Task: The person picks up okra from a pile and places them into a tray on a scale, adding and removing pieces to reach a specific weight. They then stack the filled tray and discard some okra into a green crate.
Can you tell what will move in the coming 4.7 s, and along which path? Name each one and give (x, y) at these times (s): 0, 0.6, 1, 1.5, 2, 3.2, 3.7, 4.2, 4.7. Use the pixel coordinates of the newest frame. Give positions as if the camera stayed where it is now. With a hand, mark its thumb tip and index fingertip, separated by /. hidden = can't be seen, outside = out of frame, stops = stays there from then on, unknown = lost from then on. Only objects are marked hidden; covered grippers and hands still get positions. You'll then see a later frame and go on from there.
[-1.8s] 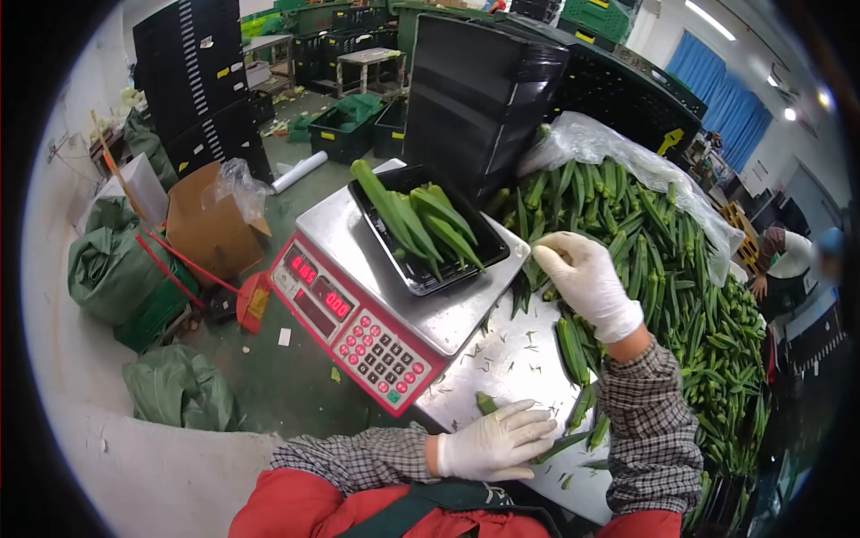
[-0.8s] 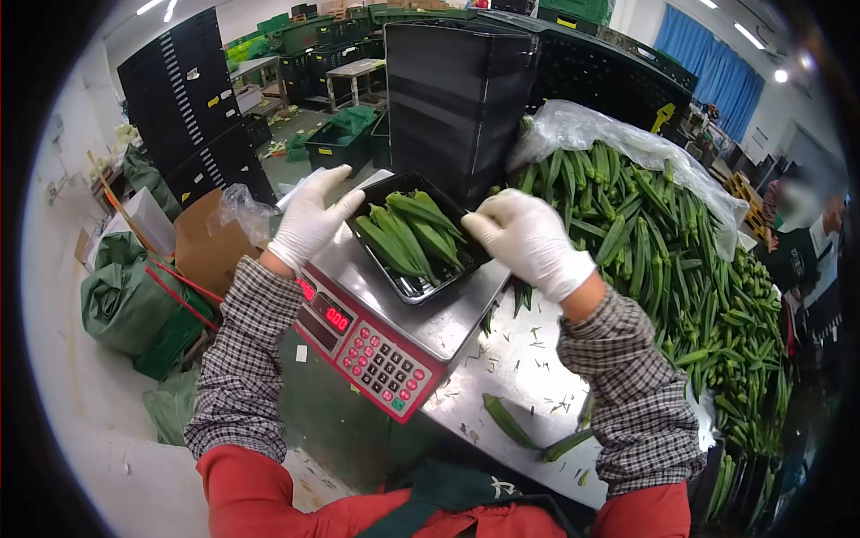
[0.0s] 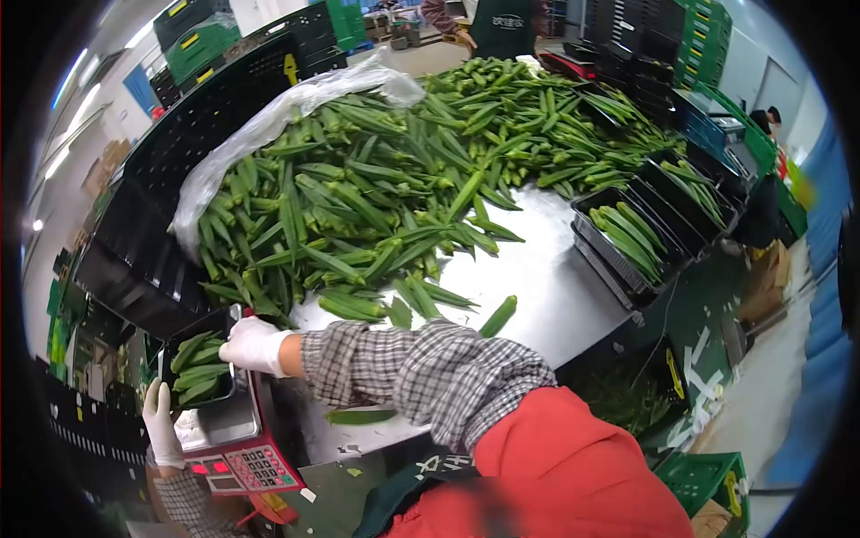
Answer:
black plastic tray filled with okra: (200, 366) (582, 199) (632, 219) stops
black plastic tray: hidden hidden hidden hidden (77, 204) (191, 381) stops
bunch of green okra pods: hidden hidden hidden hidden hidden (370, 367) (365, 392) (379, 395) (388, 402)
left hand: (160, 387)/(160, 377) (354, 269)/(343, 219) (364, 275)/(356, 229) (117, 236)/(102, 218) (99, 222)/(82, 226) (374, 377)/(376, 359) (360, 397)/(362, 360) (376, 386)/(389, 365) (388, 399)/(405, 372)
right hand: (232, 352)/(240, 354) (660, 249)/(664, 252) (702, 249)/(699, 263) (516, 356)/(518, 360) (513, 349)/(515, 352) (450, 351)/(439, 323) (441, 323)/(443, 306) (409, 387)/(392, 374) (421, 374)/(390, 364)

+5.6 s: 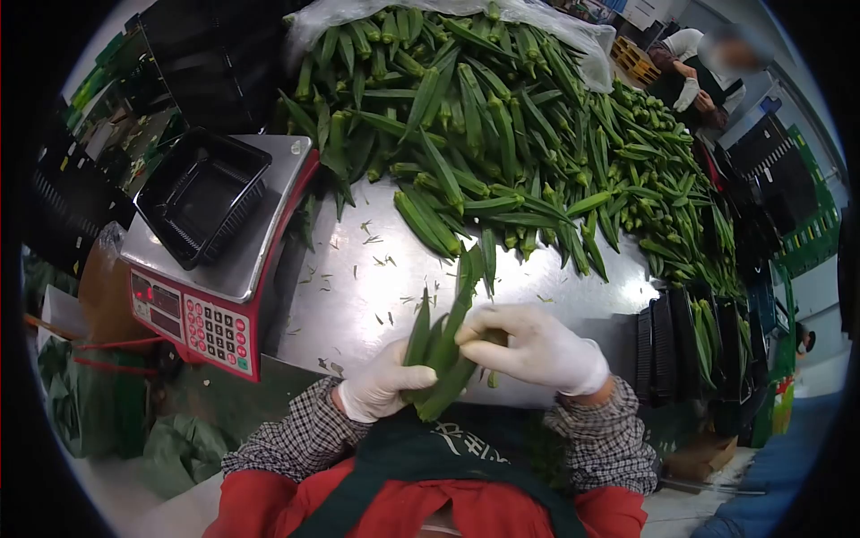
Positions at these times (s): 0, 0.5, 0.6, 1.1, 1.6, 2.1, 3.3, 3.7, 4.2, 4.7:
bunch of green okra pods: (438, 352) (360, 336) (357, 333) (393, 332) (411, 327) (422, 349) (190, 191) stops
small bunch of green okra pods: hidden hidden hidden hidden hidden hidden (557, 264) (579, 280) (473, 365) (435, 332)
left hand: (435, 376)/(462, 343) (342, 343)/(382, 312) (338, 339)/(376, 308) (387, 333)/(426, 299) (409, 332)/(437, 304) (419, 353)/(438, 316) (449, 384)/(463, 348) (477, 361)/(487, 334) (463, 322)/(492, 330) (435, 317)/(452, 300)
right hand: (470, 353)/(461, 335) (440, 238)/(448, 224) (464, 237)/(456, 244) (508, 280)/(485, 280) (558, 366)/(540, 351) (430, 319)/(453, 243) (553, 291)/(570, 253) (573, 292)/(573, 270) (511, 345)/(492, 324) (479, 332)/(482, 308)

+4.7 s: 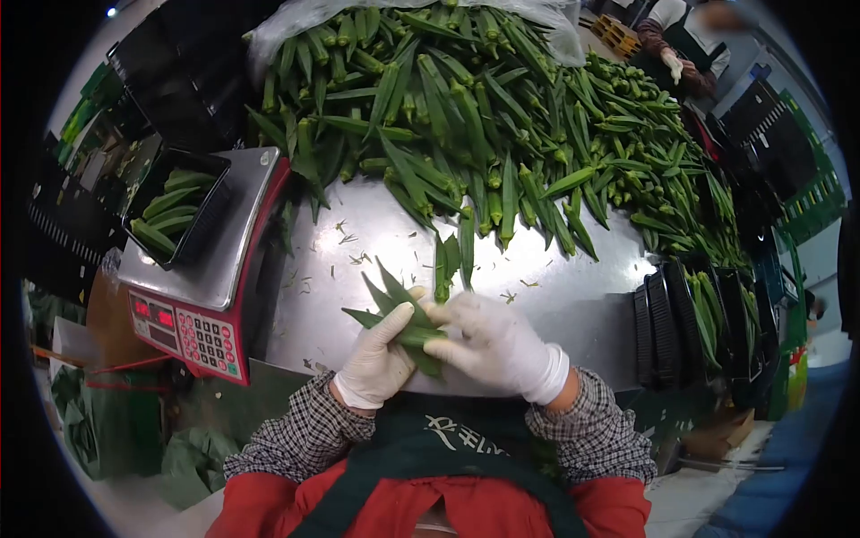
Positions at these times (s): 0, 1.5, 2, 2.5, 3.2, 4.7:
small bunch of green okra pods: (403, 325) (359, 305) (167, 190) (162, 198) stops
left hand: (404, 310)/(423, 292) (366, 297)/(382, 273) (154, 207)/(155, 152) (104, 209)/(109, 188) (157, 226)/(160, 203) (326, 241)/(338, 225)
right hand: (448, 322)/(451, 298) (408, 353)/(397, 313) (418, 325)/(407, 297) (417, 299)/(406, 277) (434, 302)/(425, 282) (445, 320)/(438, 300)

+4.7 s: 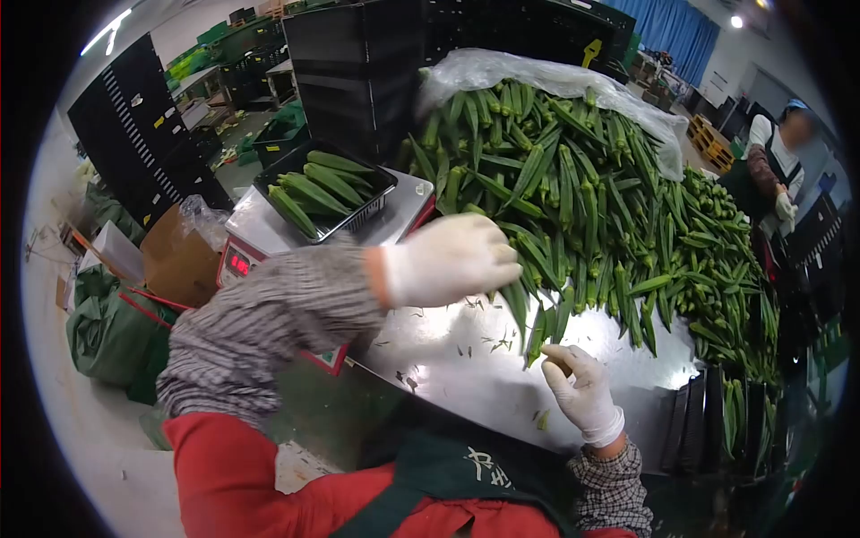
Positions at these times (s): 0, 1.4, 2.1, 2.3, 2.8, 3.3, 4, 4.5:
black plastic tray: (327, 192) (669, 278) (738, 413) (740, 409) (740, 409) (740, 409) (740, 409) hidden
bunch of green okra pods: (317, 196) (667, 282) (737, 409) (737, 407) (737, 407) (737, 407) (737, 407) hidden
small bunch of green okra pods: (327, 184) (674, 273) (745, 411) (746, 410) (746, 410) (746, 410) (746, 410) hidden
left hand: (487, 280)/(500, 272) (624, 216)/(621, 221) (759, 356)/(750, 348) (752, 344)/(735, 333) (725, 411)/(700, 427) (734, 409)/(713, 416) (732, 438)/(708, 436) (625, 486)/(637, 477)
right hand: (548, 369)/(546, 352) (603, 424)/(598, 414) (620, 432)/(618, 423) (633, 446)/(630, 436) (640, 461)/(641, 451) (630, 447)/(632, 438) (633, 443)/(634, 436) outside

